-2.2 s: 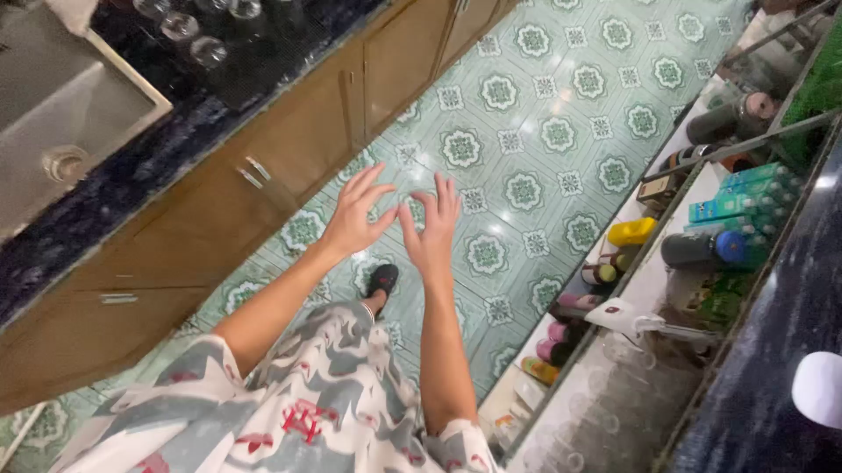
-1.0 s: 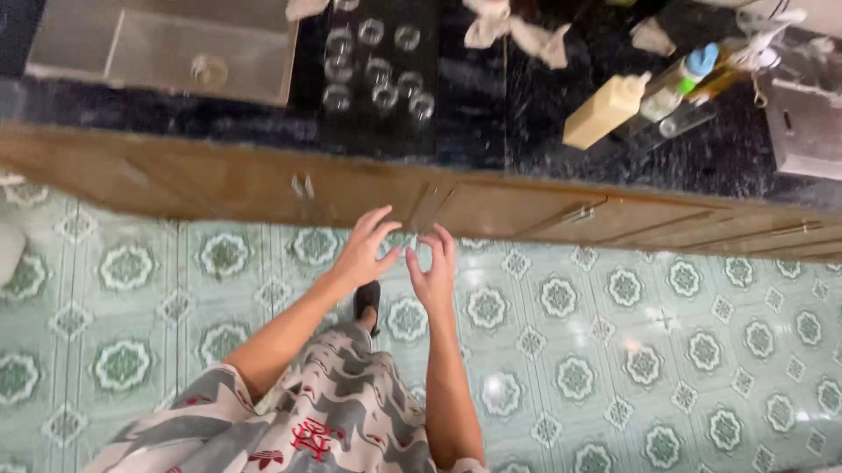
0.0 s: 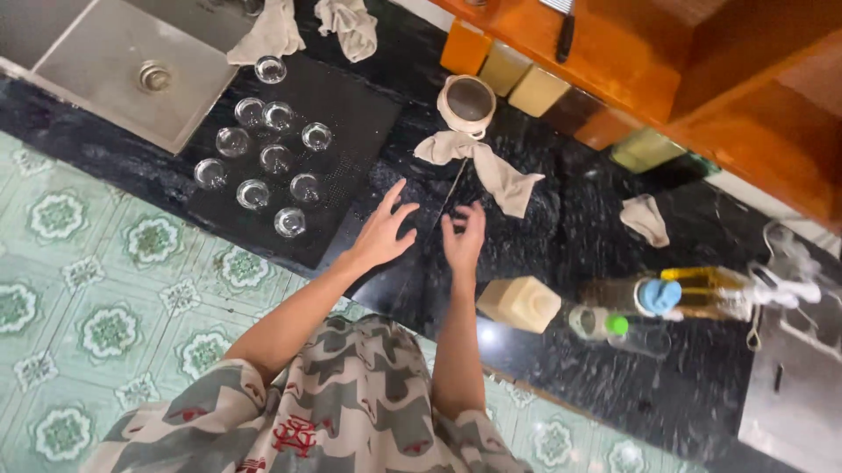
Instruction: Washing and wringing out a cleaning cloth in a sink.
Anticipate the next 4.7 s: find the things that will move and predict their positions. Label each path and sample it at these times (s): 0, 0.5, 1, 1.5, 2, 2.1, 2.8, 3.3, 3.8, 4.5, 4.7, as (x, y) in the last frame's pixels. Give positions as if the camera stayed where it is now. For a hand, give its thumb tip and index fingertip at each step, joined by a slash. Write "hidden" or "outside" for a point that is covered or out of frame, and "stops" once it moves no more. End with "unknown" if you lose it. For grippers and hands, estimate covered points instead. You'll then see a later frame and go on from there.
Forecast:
light beige cloth: (484, 164) (471, 175) (403, 193) (224, 231) (115, 191) (99, 175) (93, 86) (157, 59) (189, 57) (164, 80) (146, 82)
grey-beige cleaning cloth: (268, 34) (268, 34) (268, 34) (268, 34) (268, 34) (268, 34) (268, 34) (268, 34) (278, 23) (181, 18) (117, 40)
left hand: (416, 235)/(418, 206) (405, 233)/(400, 215) (362, 237)/(354, 220) (157, 243)/(113, 208) outside outside outside (92, 14)/(116, 22) (142, 17)/(163, 20) (105, 28)/(128, 34) (105, 11)/(122, 17)
right hand: (448, 213)/(460, 206) (462, 210)/(487, 202) (426, 190)/(420, 175) (169, 222)/(150, 193) (43, 168)/(47, 174) (13, 144)/(13, 151) (57, 50)/(50, 55) (144, 50)/(139, 49) (231, 52)/(255, 59) (159, 26)/(163, 21) (84, 25)/(84, 14)

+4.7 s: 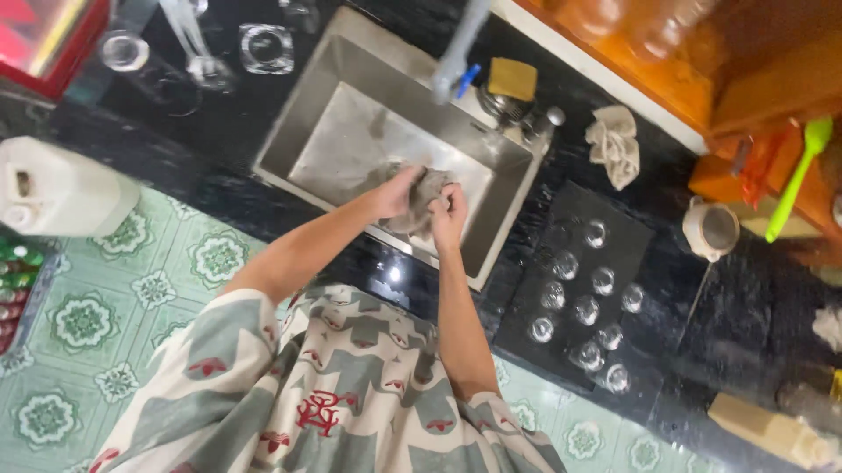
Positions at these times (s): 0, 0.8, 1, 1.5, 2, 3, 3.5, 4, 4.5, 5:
light beige cloth: (401, 200) (401, 152) (399, 139) (394, 159) (394, 161) (385, 146) (406, 167) (399, 173) (393, 168) (367, 131)
grey-beige cleaning cloth: (428, 194) (402, 173) (399, 175) (391, 182) (387, 184) (391, 169) (407, 181) (404, 187) (408, 175) (417, 177)
blue faucet handle: (467, 80) (458, 92) (456, 95) (451, 102) (451, 96) (451, 84) stops
left hand: (425, 172)/(437, 176) (403, 148)/(386, 133) (404, 146)/(391, 131) (394, 150)/(389, 129) (392, 151)/(393, 131) (380, 139)/(400, 147) (413, 143)/(420, 143) (404, 188)/(398, 159) (392, 168)/(381, 136) (346, 103)/(363, 110)
right hand: (434, 203)/(442, 199) (294, 209)/(285, 185) (360, 163)/(367, 148) (439, 116)/(449, 101) (437, 109)/(454, 89) (397, 149)/(407, 131) (437, 164)/(420, 151) (420, 169)/(419, 161) (405, 166)/(421, 151) (425, 178)/(429, 164)

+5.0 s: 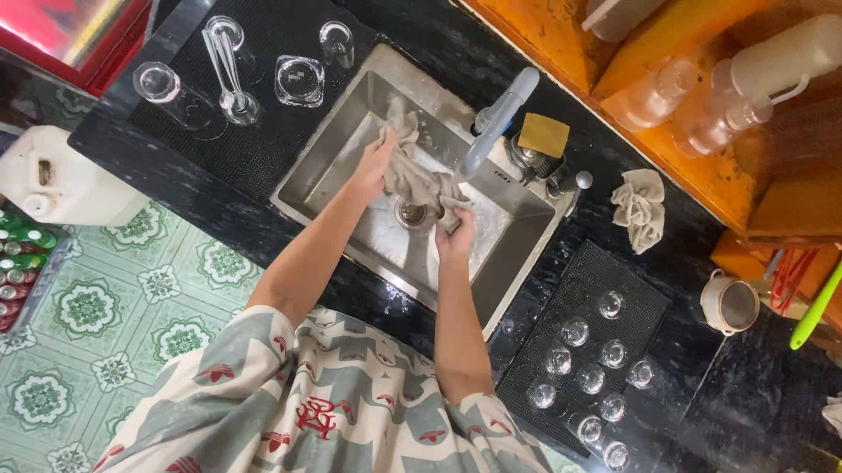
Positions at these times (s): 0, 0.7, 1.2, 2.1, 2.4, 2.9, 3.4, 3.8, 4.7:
light beige cloth: (405, 155) (384, 148) (451, 98) stops
grey-beige cleaning cloth: (447, 204) (447, 205) (412, 181) (423, 194) (444, 192) (430, 204) (453, 191) (448, 188) (444, 186)
grey-beige cleaning cloth: hidden hidden hidden hidden (403, 202) (432, 118) (470, 42) stops
left hand: (390, 128)/(404, 135) (390, 125)/(397, 129) (411, 178)/(410, 180) (408, 168)/(418, 180) (419, 180)/(405, 180) (442, 135)/(434, 120) (430, 175)/(436, 174) (439, 219)/(437, 191) (438, 198)/(433, 186)
right hand: (457, 208)/(463, 194) (462, 206)/(457, 191) (455, 167)/(450, 162) (460, 186)/(459, 188) (469, 188)/(466, 185) (456, 196)/(455, 198) (481, 193)/(478, 180) (473, 211)/(475, 206) (457, 189)/(479, 174)

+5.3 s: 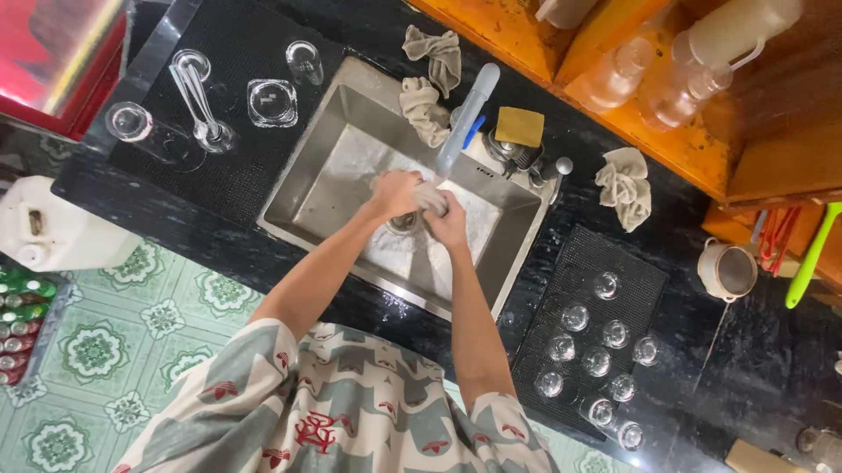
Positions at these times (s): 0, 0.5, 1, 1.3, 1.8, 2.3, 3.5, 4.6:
grey-beige cleaning cloth: (429, 197) (429, 183) (411, 155) (405, 156) (406, 170) (420, 198) (424, 219) (436, 216)
blue faucet handle: (474, 131) (474, 131) (463, 114) (463, 106) (463, 112) (481, 144) stops
left hand: (409, 202)/(416, 187) (429, 187)/(427, 162) (422, 156)/(417, 146) (417, 161)/(413, 154) (415, 173)/(409, 159) (419, 192)/(433, 166) (412, 238)/(410, 217) (438, 218)/(450, 190)
right hand: (424, 214)/(434, 191) (430, 205)/(429, 189) (463, 134)/(467, 138) (466, 120)/(469, 130) (471, 111)/(463, 127) (412, 214)/(431, 189) (445, 222)/(434, 204) (408, 235)/(430, 203)

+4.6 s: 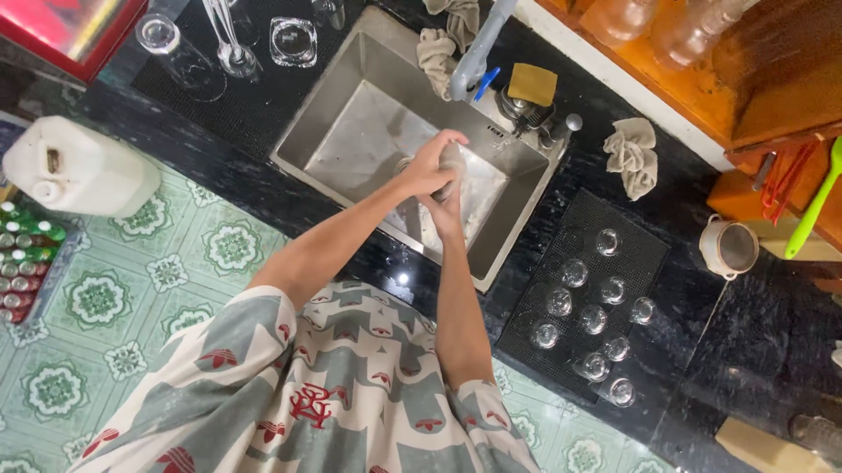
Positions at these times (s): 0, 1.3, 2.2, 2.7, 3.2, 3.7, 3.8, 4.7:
grey-beige cleaning cloth: (447, 172) (442, 171) (411, 190) (416, 186) (420, 183) (416, 182) (415, 184) (410, 191)
left hand: (449, 173)/(464, 143) (435, 178)/(437, 149) (418, 179)/(432, 181) (421, 201)/(419, 195) (425, 200)/(420, 172) (425, 194)/(414, 168) (423, 198)/(417, 178) (415, 204)/(410, 199)
right hand: (417, 190)/(441, 160) (417, 196)/(453, 149) (421, 187)/(410, 152) (429, 178)/(411, 143) (424, 193)/(416, 152) (422, 183)/(418, 159) (415, 184)/(405, 156) (419, 184)/(422, 175)

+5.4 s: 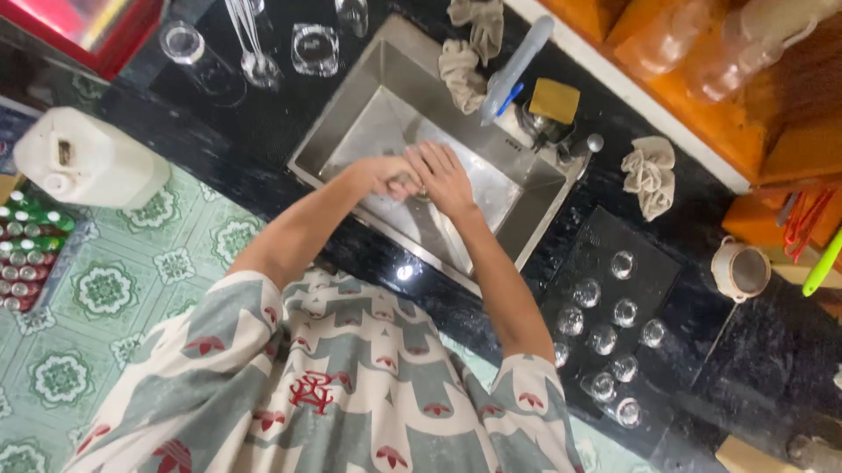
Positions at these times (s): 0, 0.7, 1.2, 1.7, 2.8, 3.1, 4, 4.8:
grey-beige cleaning cloth: (410, 183) (412, 193) (416, 187) (421, 181) (420, 203) (421, 205) (295, 175) (266, 173)
left hand: (421, 191)/(416, 192) (422, 208)/(414, 205) (414, 205)/(411, 199) (422, 180)/(420, 167) (410, 206)/(415, 196) (408, 211)/(412, 198) (311, 184)/(286, 171) (354, 163)/(346, 156)
right hand: (422, 177)/(410, 148) (413, 201)/(406, 156) (406, 197)/(414, 152) (429, 171)/(428, 151) (420, 213)/(426, 188) (415, 217)/(423, 187) (316, 190)/(308, 161) (348, 164)/(352, 153)

